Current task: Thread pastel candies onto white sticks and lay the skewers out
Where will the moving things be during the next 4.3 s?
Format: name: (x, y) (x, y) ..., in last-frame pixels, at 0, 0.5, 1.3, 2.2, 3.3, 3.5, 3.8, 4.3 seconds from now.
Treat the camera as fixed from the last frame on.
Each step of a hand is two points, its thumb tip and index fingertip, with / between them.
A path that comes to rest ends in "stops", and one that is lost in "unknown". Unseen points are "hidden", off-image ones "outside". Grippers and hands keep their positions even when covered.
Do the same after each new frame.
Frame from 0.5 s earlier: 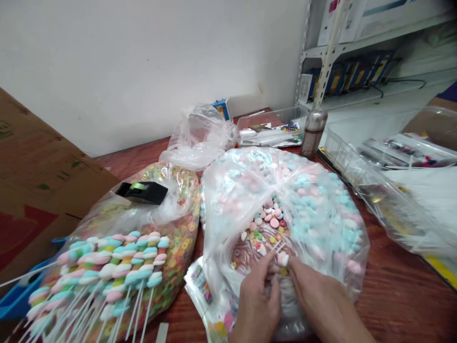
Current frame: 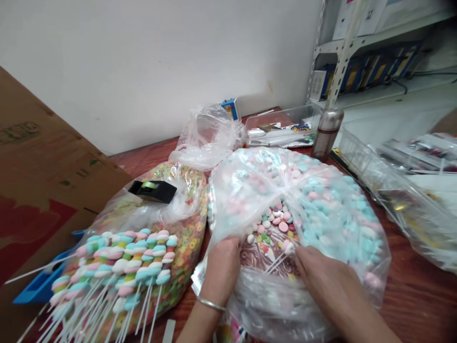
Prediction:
white stick with pink-white marshmallow: (288, 247) (288, 247) (288, 247) (288, 247) (270, 261) (268, 260) (279, 260) (278, 217)
left hand: (239, 246)/(244, 253) (246, 256)/(250, 255) (238, 259)/(242, 251) (247, 243)/(252, 244) (263, 253)/(263, 248) (261, 249)/(265, 248) (277, 255)/(282, 255) (265, 219)/(274, 214)
right hand: (301, 260)/(298, 266) (287, 277)/(280, 281) (280, 278)/(280, 289) (286, 278)/(286, 289) (284, 279)/(272, 272) (290, 285)/(276, 281) (284, 273)/(273, 275) (285, 229)/(279, 227)

